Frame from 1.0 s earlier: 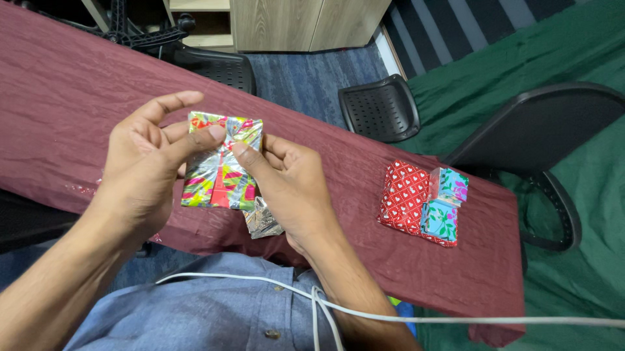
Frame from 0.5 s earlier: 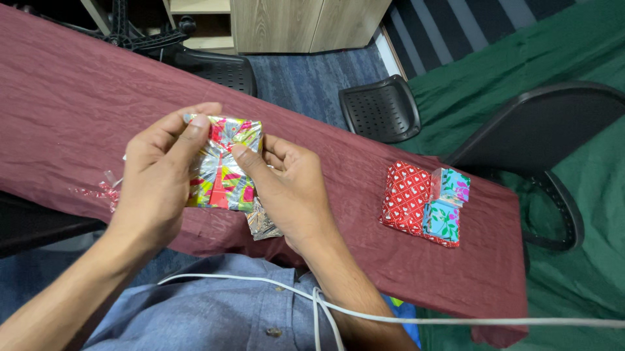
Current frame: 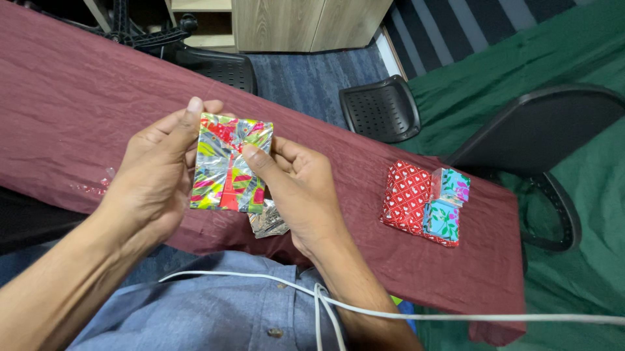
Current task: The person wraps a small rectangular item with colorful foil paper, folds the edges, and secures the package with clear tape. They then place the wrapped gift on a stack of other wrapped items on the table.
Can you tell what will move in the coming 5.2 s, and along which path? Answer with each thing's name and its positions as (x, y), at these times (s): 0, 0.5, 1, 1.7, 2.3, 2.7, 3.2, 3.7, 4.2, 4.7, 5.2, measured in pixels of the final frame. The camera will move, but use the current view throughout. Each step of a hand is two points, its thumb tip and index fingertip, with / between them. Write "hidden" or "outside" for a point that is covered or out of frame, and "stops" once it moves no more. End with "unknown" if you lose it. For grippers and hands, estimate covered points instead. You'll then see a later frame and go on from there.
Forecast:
small box wrapped in multicolored foil: (231, 164) (229, 155) (231, 156) (210, 158) (233, 151) (242, 149) (266, 132) (297, 167) (375, 188) (413, 191) (400, 184)
left hand: (194, 104)/(222, 113) (189, 95)/(210, 105) (223, 129)/(221, 120) (203, 118)/(215, 123) (222, 123)/(220, 124) (226, 115)/(234, 115) (215, 133)/(244, 146) (269, 163)/(287, 180) (281, 186)/(290, 197) (233, 196)/(242, 205) (231, 199)/(240, 204)
right hand: (249, 150)/(239, 140) (248, 142)/(236, 135) (252, 140)/(238, 136) (256, 179)/(262, 114) (229, 201)/(257, 101) (231, 191)/(258, 101) (263, 141)/(259, 144) (281, 174)/(300, 171) (365, 200)/(381, 203) (396, 193)/(413, 200) (379, 186)/(418, 184)

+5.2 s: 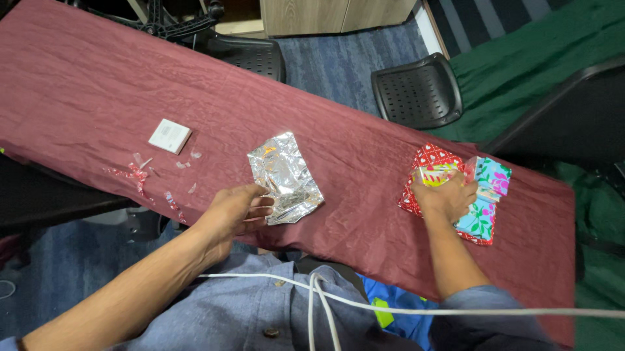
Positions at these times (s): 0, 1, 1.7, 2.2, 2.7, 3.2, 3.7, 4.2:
small box wrapped in multicolored foil: (438, 175) (458, 162) stops
silver foil sheet: (284, 179) (284, 179) (284, 179) (282, 177) (280, 156) (271, 114) (265, 139) (286, 167)
left hand: (260, 189)/(269, 194) (260, 192)/(269, 198) (250, 202)/(253, 206) (244, 192)/(254, 212) (252, 128)/(253, 118) (199, 58)/(197, 43) (231, 87)/(235, 59) (230, 113)/(235, 110)
right hand: (414, 177)/(460, 175) (386, 185)/(394, 182) (328, 207)/(321, 197) (310, 186)/(303, 188) (327, 188)/(325, 180) (338, 167)/(358, 136) (314, 145)/(330, 104) (306, 148)/(304, 144)

